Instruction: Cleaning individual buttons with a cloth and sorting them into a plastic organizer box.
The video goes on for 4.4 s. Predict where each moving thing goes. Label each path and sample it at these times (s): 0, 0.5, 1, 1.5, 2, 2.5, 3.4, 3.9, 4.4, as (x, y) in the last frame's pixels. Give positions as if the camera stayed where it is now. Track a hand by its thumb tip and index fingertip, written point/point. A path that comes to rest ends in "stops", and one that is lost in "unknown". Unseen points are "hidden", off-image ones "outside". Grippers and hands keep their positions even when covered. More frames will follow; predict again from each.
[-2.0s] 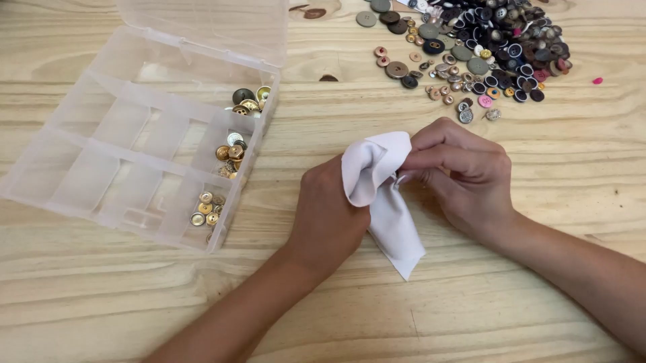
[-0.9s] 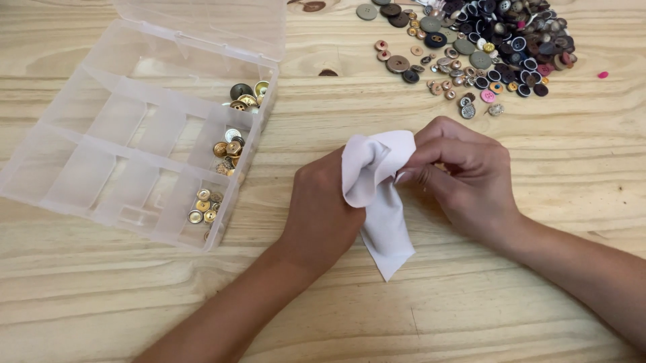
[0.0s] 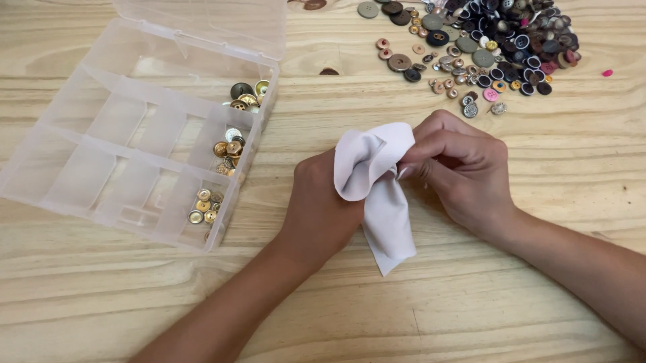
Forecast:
left hand: (376, 174)/(364, 182) (390, 171)/(382, 170) (388, 166)/(371, 176) (388, 164)/(373, 175) (388, 167)/(372, 179) (390, 169)/(368, 185) (388, 168)/(371, 183) (385, 171)/(371, 178) (391, 169)/(385, 164)
right hand: (410, 155)/(403, 164) (400, 156)/(404, 160) (409, 152)/(397, 156) (395, 160)/(398, 154) (398, 158)/(399, 158) (394, 169)/(402, 160) (397, 165)/(401, 161) (400, 161)/(401, 162) (406, 161)/(401, 168)

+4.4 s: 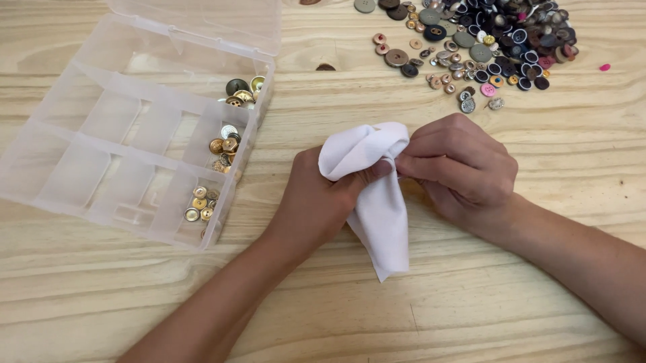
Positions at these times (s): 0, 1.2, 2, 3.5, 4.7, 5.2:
white cloth: (378, 190) (395, 183) (400, 203) (391, 179) stops
dark bronze button: hidden (330, 103) (231, 135) stops
left hand: (389, 165)/(383, 160) (374, 182)/(385, 160) (376, 186)/(380, 184) (363, 184)/(377, 175) (361, 183)/(373, 177) (359, 186)/(371, 179)
right hand: (405, 157)/(400, 164) (348, 92)/(340, 83) (247, 111)/(242, 110) (414, 19)/(415, 5) (413, 32)/(418, 20) (412, 22)/(414, 18)

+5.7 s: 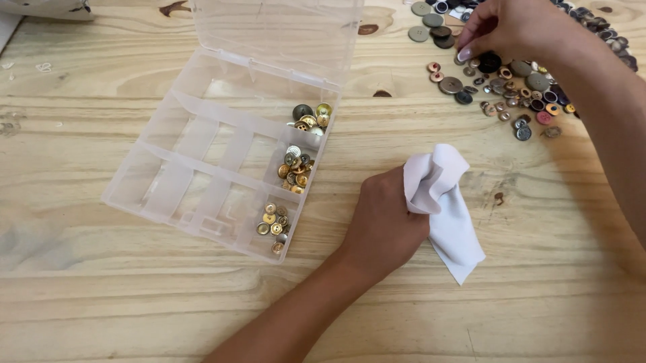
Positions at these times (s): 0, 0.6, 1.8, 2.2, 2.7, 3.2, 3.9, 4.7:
white cloth: (443, 205) (444, 207) (444, 204) (446, 206) (445, 205) (446, 205) (454, 186) (458, 186)
left hand: (411, 207)/(422, 202) (412, 208)/(425, 199) (414, 210)/(425, 199) (418, 211)/(438, 189) (418, 207)/(429, 196) (415, 207)/(420, 203) (432, 183)/(437, 163) (456, 183)/(448, 172)
right hand: (459, 61)/(460, 50) (463, 58)/(456, 48) (493, 53)/(459, 52) (465, 52)/(457, 53) (465, 62)/(461, 54) (478, 50)/(470, 45) (496, 189)/(496, 171) (463, 174)/(459, 169)

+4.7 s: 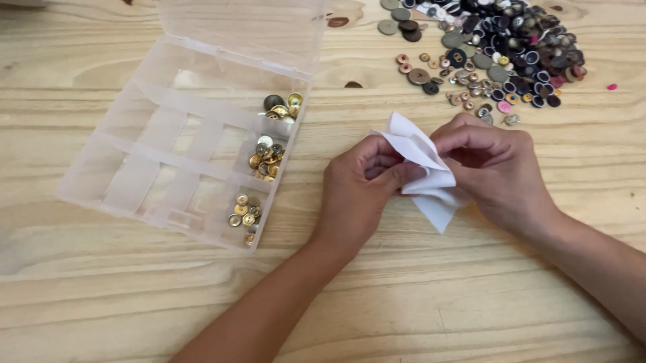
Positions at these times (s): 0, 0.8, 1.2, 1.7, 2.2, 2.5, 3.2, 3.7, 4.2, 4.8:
white cloth: (426, 171) (421, 187) (424, 186) (408, 178) (414, 174) (407, 191) (415, 197) (408, 197) (406, 199) (401, 193)
left hand: (424, 168)/(417, 158) (409, 155)/(415, 159) (417, 169)/(400, 177) (405, 146)/(401, 159) (418, 159)/(418, 154) (410, 157)/(397, 181) (424, 175)/(414, 179) (421, 171)/(392, 172) (411, 169)/(415, 164) (410, 161)/(396, 160)
right hand: (430, 159)/(426, 155) (437, 177)/(426, 151) (437, 183)/(424, 155) (431, 195)/(423, 143) (434, 192)/(424, 147) (438, 189)/(436, 142) (443, 184)/(439, 148) (438, 186)/(431, 149) (437, 188)/(428, 152) (440, 185)/(434, 146)

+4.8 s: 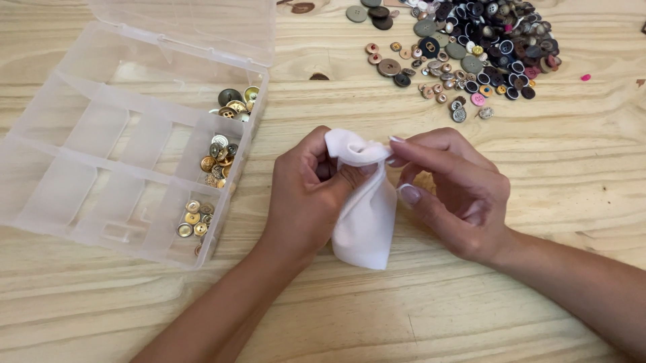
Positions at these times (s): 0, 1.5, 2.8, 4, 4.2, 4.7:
white cloth: (365, 198) (367, 196) (380, 182) (369, 172) (368, 151) (371, 171)
small gold button: hidden hidden hidden hidden (405, 163) (386, 147)
left hand: (375, 162)/(360, 161) (380, 162)/(372, 153) (377, 161)/(382, 153) (368, 142)/(337, 189) (348, 131)/(350, 162) (359, 147)/(334, 185)
right hand: (406, 188)/(398, 146) (404, 168)/(406, 145) (395, 163)/(402, 153) (379, 188)/(380, 184) (407, 153)/(406, 161) (398, 137)/(390, 146)

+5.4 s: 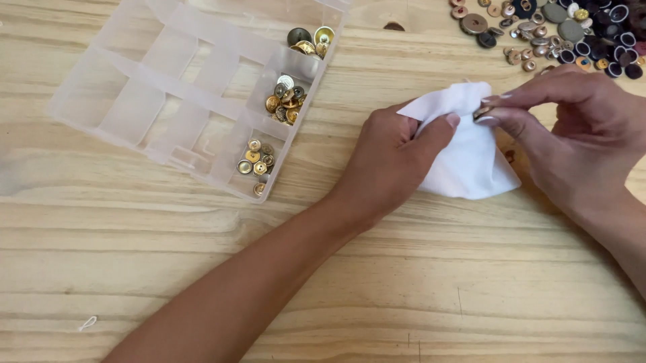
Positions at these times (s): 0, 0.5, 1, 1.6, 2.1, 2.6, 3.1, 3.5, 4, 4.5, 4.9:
white cloth: (462, 144) (449, 148) (446, 144) (433, 134) (421, 121) (413, 123) (425, 133) (431, 143) (426, 146) (432, 148) (438, 150)
small gold button: (482, 111) (453, 127) (457, 122) (455, 111) (453, 116) (450, 121) (447, 102) (453, 115) (446, 124) (459, 121) (458, 113)
left hand: (455, 118)/(408, 159) (452, 130)/(431, 144) (447, 116)/(463, 104) (435, 109)/(453, 97) (429, 107)/(443, 93) (420, 104)/(428, 93) (435, 109)/(439, 105) (451, 100)/(449, 118) (443, 104)/(444, 119) (447, 114)/(445, 111) (437, 121)/(381, 159)
right hand: (483, 109)/(503, 102) (472, 108)/(462, 124) (461, 118)/(472, 115) (463, 123)/(462, 109) (450, 123)/(440, 119) (455, 119)/(455, 111) (450, 106)/(461, 80) (460, 113)/(476, 83) (455, 118)/(459, 101) (456, 121)/(483, 113) (461, 108)/(468, 99)

